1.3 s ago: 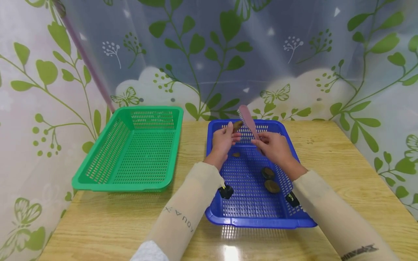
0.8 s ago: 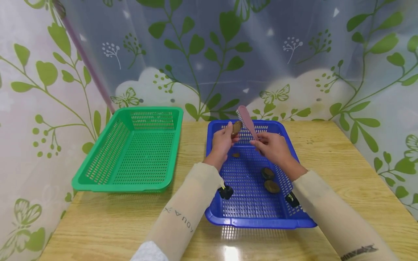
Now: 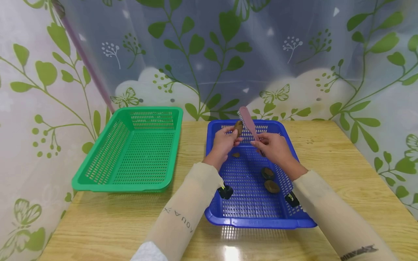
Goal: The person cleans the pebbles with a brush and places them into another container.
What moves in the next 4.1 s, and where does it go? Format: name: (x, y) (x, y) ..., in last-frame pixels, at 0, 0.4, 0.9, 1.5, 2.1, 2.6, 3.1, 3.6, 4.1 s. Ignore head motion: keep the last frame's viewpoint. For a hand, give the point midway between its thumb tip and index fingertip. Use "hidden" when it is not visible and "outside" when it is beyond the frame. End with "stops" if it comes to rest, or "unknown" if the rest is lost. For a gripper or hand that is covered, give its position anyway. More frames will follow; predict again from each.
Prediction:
pink brush: (250, 123) (245, 123) (240, 128) (242, 127) (241, 127) (241, 128) (244, 127) (241, 128) (240, 130)

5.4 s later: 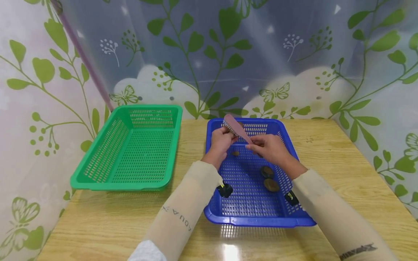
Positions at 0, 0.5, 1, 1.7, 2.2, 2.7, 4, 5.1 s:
pink brush: (238, 128) (240, 130) (244, 125) (238, 130) (241, 130) (246, 125) (242, 131) (239, 130)

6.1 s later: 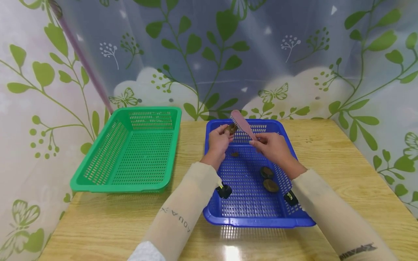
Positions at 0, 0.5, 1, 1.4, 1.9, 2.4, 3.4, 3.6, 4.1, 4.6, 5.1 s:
pink brush: (244, 125) (237, 130) (237, 131) (240, 131) (242, 129) (246, 126) (240, 129) (241, 128) (251, 123) (241, 125) (238, 130)

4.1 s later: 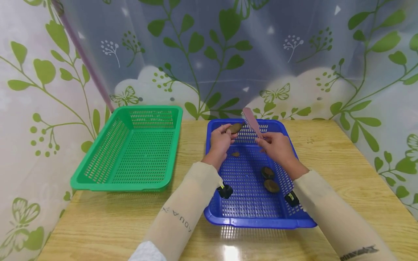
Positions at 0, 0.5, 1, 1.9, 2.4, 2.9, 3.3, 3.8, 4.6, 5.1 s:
pink brush: (253, 123) (242, 125) (239, 130) (245, 124) (240, 127) (246, 125) (250, 124) (243, 124) (248, 125) (247, 123)
right hand: (255, 138) (248, 140) (246, 144) (250, 140) (247, 143) (250, 142) (253, 139) stops

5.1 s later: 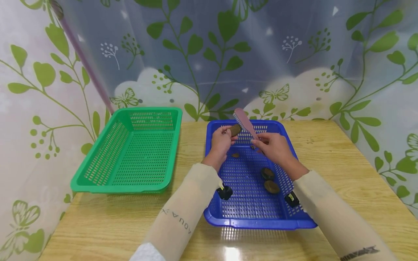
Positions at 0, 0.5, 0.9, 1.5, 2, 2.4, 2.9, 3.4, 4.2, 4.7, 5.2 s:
pink brush: (247, 123) (241, 124) (244, 123) (247, 123) (242, 125) (239, 128) (243, 127) (245, 123) (242, 127) (244, 125) (247, 125)

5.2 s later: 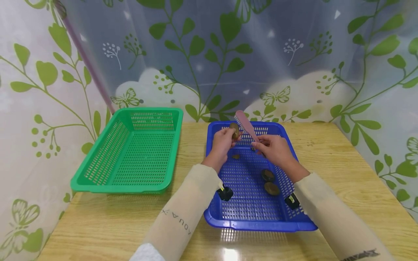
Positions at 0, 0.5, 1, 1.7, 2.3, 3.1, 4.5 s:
brown oval pebble: (234, 130) (234, 131) (233, 132) (232, 130) (233, 130) (233, 130) (225, 125)
left hand: (234, 130) (233, 128) (232, 128) (232, 129) (231, 127) (229, 126) (221, 122)

